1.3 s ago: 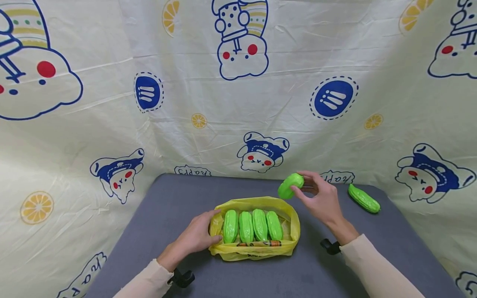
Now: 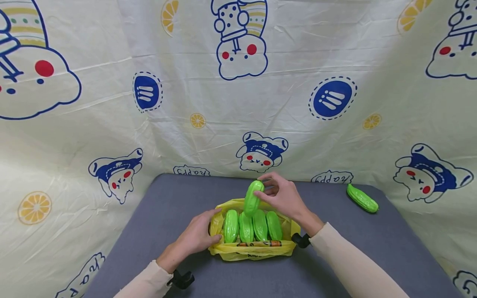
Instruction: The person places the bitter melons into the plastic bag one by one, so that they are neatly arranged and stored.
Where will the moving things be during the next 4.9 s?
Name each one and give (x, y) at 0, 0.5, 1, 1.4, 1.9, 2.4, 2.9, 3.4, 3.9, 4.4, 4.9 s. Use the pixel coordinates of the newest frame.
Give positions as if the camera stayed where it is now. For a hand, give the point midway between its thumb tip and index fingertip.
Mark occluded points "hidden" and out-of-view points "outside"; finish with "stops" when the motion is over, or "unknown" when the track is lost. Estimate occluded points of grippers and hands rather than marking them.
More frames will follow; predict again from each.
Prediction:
green bitter melon: (253, 199) (247, 205) (244, 214) (242, 218) (241, 222) stops
right hand: (264, 187) (256, 191) (252, 199) (250, 202) (247, 205) (247, 208) (247, 206) (251, 205) (262, 201) (276, 196) (299, 191)

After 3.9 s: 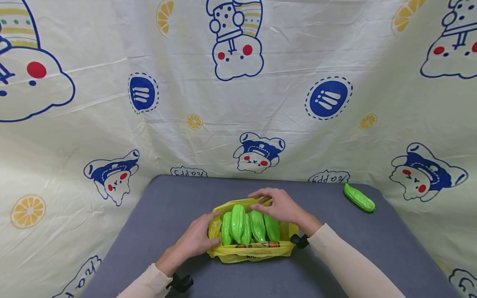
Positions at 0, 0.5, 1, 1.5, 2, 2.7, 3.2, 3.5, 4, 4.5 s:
right hand: (259, 201) (273, 196) (296, 191) (328, 189) (351, 189) (366, 193) stops

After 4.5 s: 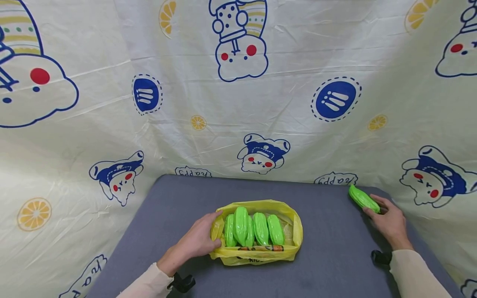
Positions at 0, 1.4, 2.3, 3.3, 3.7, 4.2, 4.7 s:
green bitter melon: (364, 199) (352, 191) (341, 187) (315, 188) (306, 192) (296, 192) (287, 194)
right hand: (376, 199) (361, 191) (353, 186) (330, 187) (320, 189) (309, 187) (303, 185)

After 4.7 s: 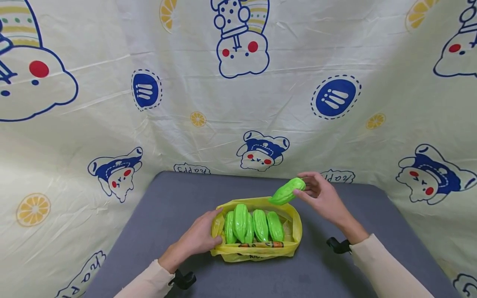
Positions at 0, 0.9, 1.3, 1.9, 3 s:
green bitter melon: (288, 191) (276, 199) (271, 204) (263, 210) hidden
right hand: (302, 183) (287, 184) (280, 189) (270, 194) unknown

